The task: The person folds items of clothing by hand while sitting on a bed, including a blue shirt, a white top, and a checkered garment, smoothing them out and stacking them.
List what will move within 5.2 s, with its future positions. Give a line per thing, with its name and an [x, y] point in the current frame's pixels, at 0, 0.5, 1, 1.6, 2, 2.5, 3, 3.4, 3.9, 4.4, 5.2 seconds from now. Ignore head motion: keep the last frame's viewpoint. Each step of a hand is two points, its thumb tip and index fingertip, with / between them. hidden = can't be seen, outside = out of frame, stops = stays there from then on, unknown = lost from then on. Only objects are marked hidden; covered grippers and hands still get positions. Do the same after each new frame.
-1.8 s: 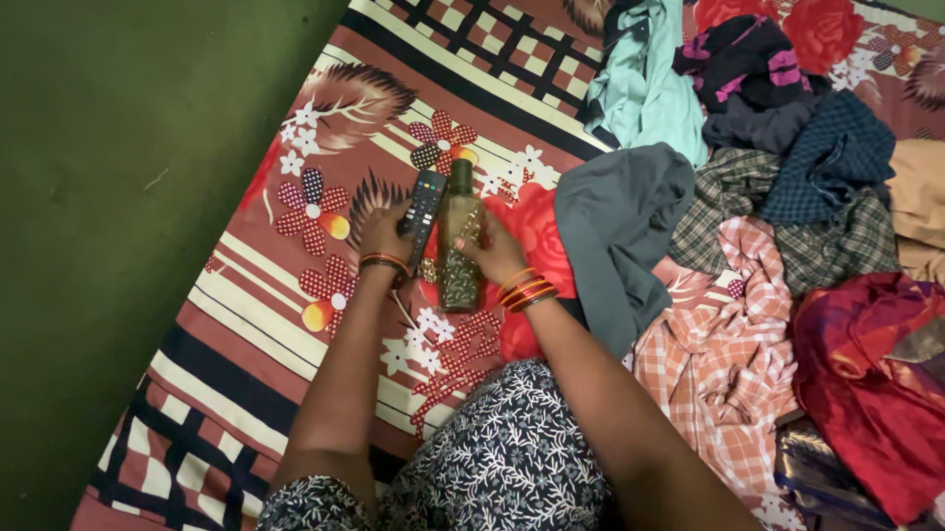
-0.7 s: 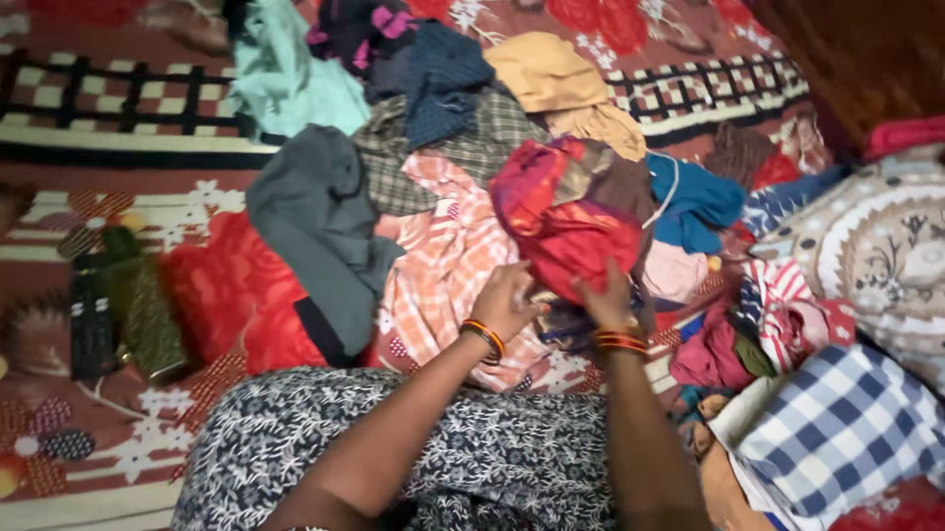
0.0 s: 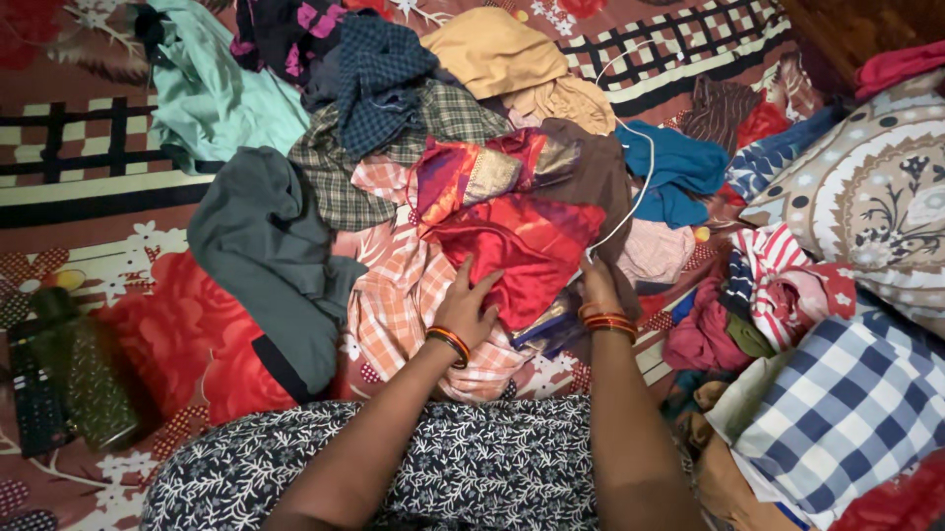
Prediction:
olive green bottle: [87, 375] [87, 375] [87, 375] [87, 375] [87, 375] [87, 375] [87, 375] [87, 375] [87, 375] [87, 375] [84, 328]
white charger with cable: [585, 265] [605, 259] [494, 295] [405, 242] [394, 247] [439, 291] [395, 227] [445, 312] [403, 241] [245, 223] outside
left hand: [497, 312]/[500, 270] [504, 300]/[493, 256] [507, 301]/[513, 283] [413, 242]/[417, 223] [418, 243]/[407, 223] [448, 291]/[455, 260] [417, 242]/[398, 193] [450, 303]/[477, 265] [423, 248]/[407, 201] [316, 238]/[269, 186] [68, 400]/[25, 383]
right hand: [584, 249]/[584, 250] [636, 235]/[628, 236] [533, 243]/[546, 217] [476, 288]/[468, 283] [472, 278]/[473, 275] [476, 302]/[485, 289] [458, 304]/[452, 290] [510, 241]/[513, 240] [450, 285]/[449, 274] [321, 228]/[309, 205] [124, 375]/[128, 350]

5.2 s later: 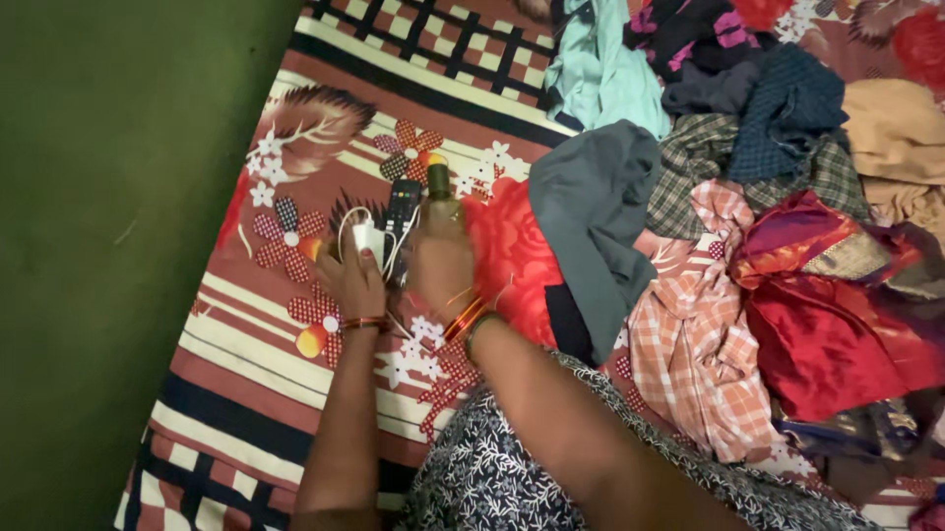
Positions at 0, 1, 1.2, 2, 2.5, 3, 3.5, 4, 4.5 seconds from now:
olive green bottle: [443, 218] [398, 242] [390, 266] stops
white charger with cable: [369, 245] [329, 265] stops
dark blue checkered garment: [787, 118] [787, 118] [787, 118] [813, 129] [902, 134] [938, 303] [774, 348] [785, 422] [908, 407]
left hand: [366, 254]/[347, 225] [290, 215]/[266, 215] [436, 163]/[395, 135] [706, 259]/[660, 219] [710, 268]/[674, 232] [724, 268]/[750, 285] [762, 357]/[783, 294] [764, 373]/[795, 348] [753, 287]/[765, 264]
right hand: [412, 259]/[424, 240] [410, 261]/[444, 219] [485, 230]/[510, 207] [711, 230]/[722, 203] [891, 186]/[919, 176] outside [823, 393]/[861, 360] [841, 399]/[883, 334] outside

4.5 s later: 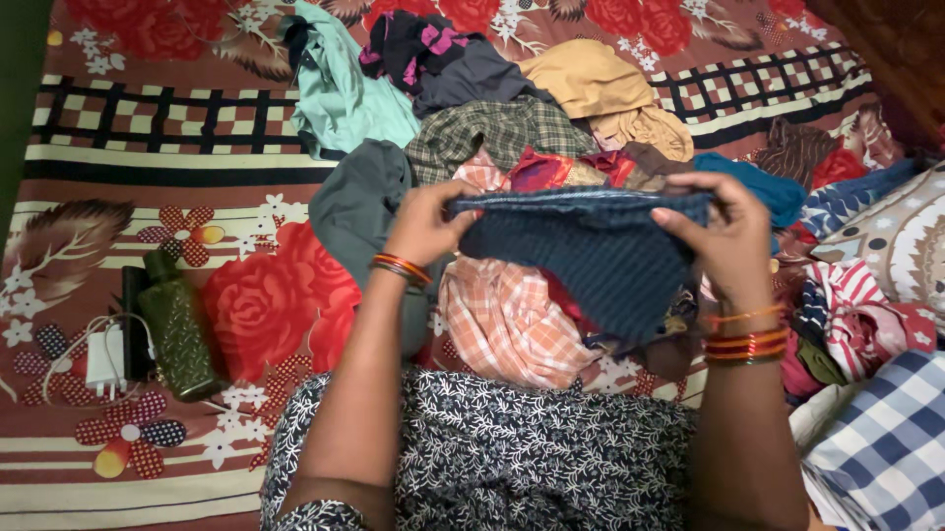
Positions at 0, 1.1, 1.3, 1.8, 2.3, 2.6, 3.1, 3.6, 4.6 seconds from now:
dark blue checkered garment: [591, 254] [548, 261] [578, 259] [709, 321] outside [914, 394] stops
teal blue and pink shirt: [760, 186] [760, 186] [760, 186] [760, 186] [760, 186] [760, 186] [760, 186] [760, 186] [741, 163]
left hand: [475, 217]/[476, 197] [533, 269]/[537, 226] [524, 272]/[519, 253] [625, 274]/[631, 263] [879, 365]/[871, 317] [845, 429]/[879, 375] [708, 329]/[712, 278] [524, 263]/[516, 219] [554, 277]/[549, 231]
right hand: [656, 219]/[672, 184] [584, 239]/[584, 207] [641, 229]/[645, 206] [803, 314]/[812, 309] outside [871, 379]/[903, 363] [883, 356]/[926, 346] [670, 260]/[690, 243] [731, 182]/[723, 181]

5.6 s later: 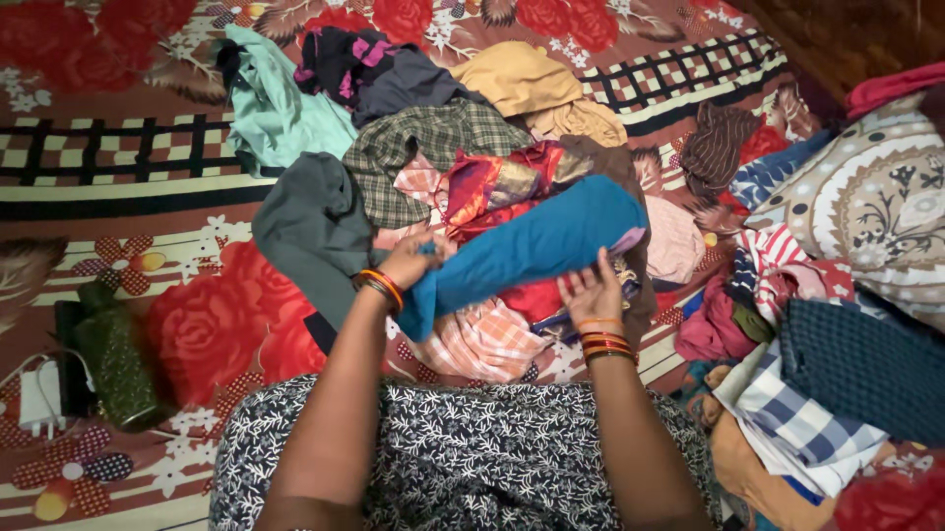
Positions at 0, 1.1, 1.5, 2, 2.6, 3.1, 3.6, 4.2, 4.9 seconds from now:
teal blue and pink shirt: [524, 248] [481, 255] [476, 261] [472, 264] [473, 265] [496, 263] [488, 258] [514, 264] [530, 265]
left hand: [441, 259]/[450, 252] [504, 285]/[501, 262] [507, 299]/[507, 273] [490, 265]/[504, 266] [490, 283]/[496, 259] [487, 275]/[476, 247] [381, 188]/[369, 175] [394, 191]/[381, 171] [397, 176]/[387, 162]
right hand: [604, 255]/[591, 251] [514, 275]/[519, 257] [498, 293]/[499, 283] [503, 283]/[527, 261] [512, 271]/[532, 246] [546, 259]/[545, 256] [640, 236]/[656, 216] [663, 234]/[686, 214] [695, 215]/[701, 213]

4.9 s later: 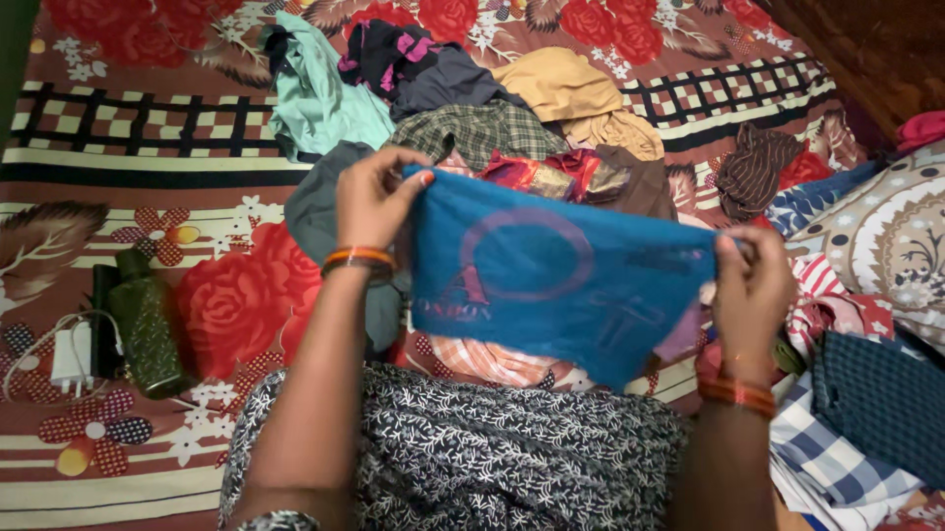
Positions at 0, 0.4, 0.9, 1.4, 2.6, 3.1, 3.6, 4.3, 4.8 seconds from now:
teal blue and pink shirt: [554, 274] [624, 135] [540, 237] [541, 239] [539, 154] [495, 185] [585, 130] [512, 221] [530, 175]
left hand: [429, 176]/[421, 161] [438, 128]/[431, 108] [453, 262]/[440, 263] [464, 255]/[441, 205] [541, 84]/[543, 59] outside unknown
right hand: [725, 238]/[732, 236] [777, 194]/[789, 196] [640, 281]/[640, 279] [638, 277]/[658, 255] [574, 265]/[596, 232] [506, 285]/[497, 259] [499, 202]/[521, 198] [613, 303]/[618, 283] [704, 219]/[696, 207]

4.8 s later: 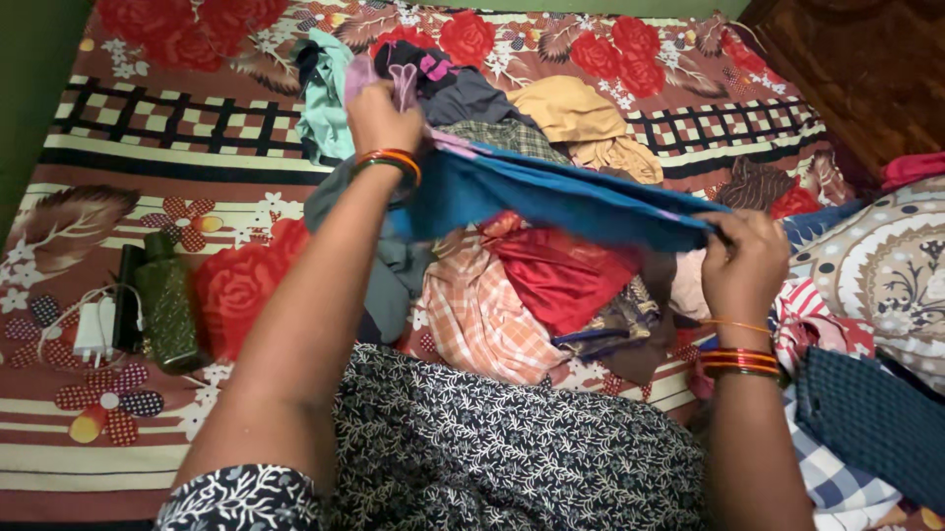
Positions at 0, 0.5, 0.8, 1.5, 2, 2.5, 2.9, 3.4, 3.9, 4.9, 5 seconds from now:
teal blue and pink shirt: [539, 195] [520, 272] [526, 269] [542, 279] [528, 272] [532, 270] [538, 272] [570, 283] [574, 290] [561, 302] [540, 312]
left hand: [406, 110]/[400, 101] [405, 261]/[384, 264] [424, 259]/[406, 261] [435, 258]/[433, 265] [417, 229]/[447, 229] [425, 234]/[452, 232] [440, 231]/[466, 229] [547, 346]/[531, 274] [579, 346]/[566, 282] [511, 304]/[513, 295] [499, 304]/[498, 296]
right hand: [705, 240]/[697, 229] [619, 330]/[610, 324] [586, 322]/[590, 302] [508, 255]/[505, 236] [462, 328]/[457, 300] [497, 263]/[507, 237] [487, 246]/[509, 238] [568, 269]/[545, 262] [593, 297]/[628, 272] [518, 298]/[525, 263] [513, 300]/[522, 266]

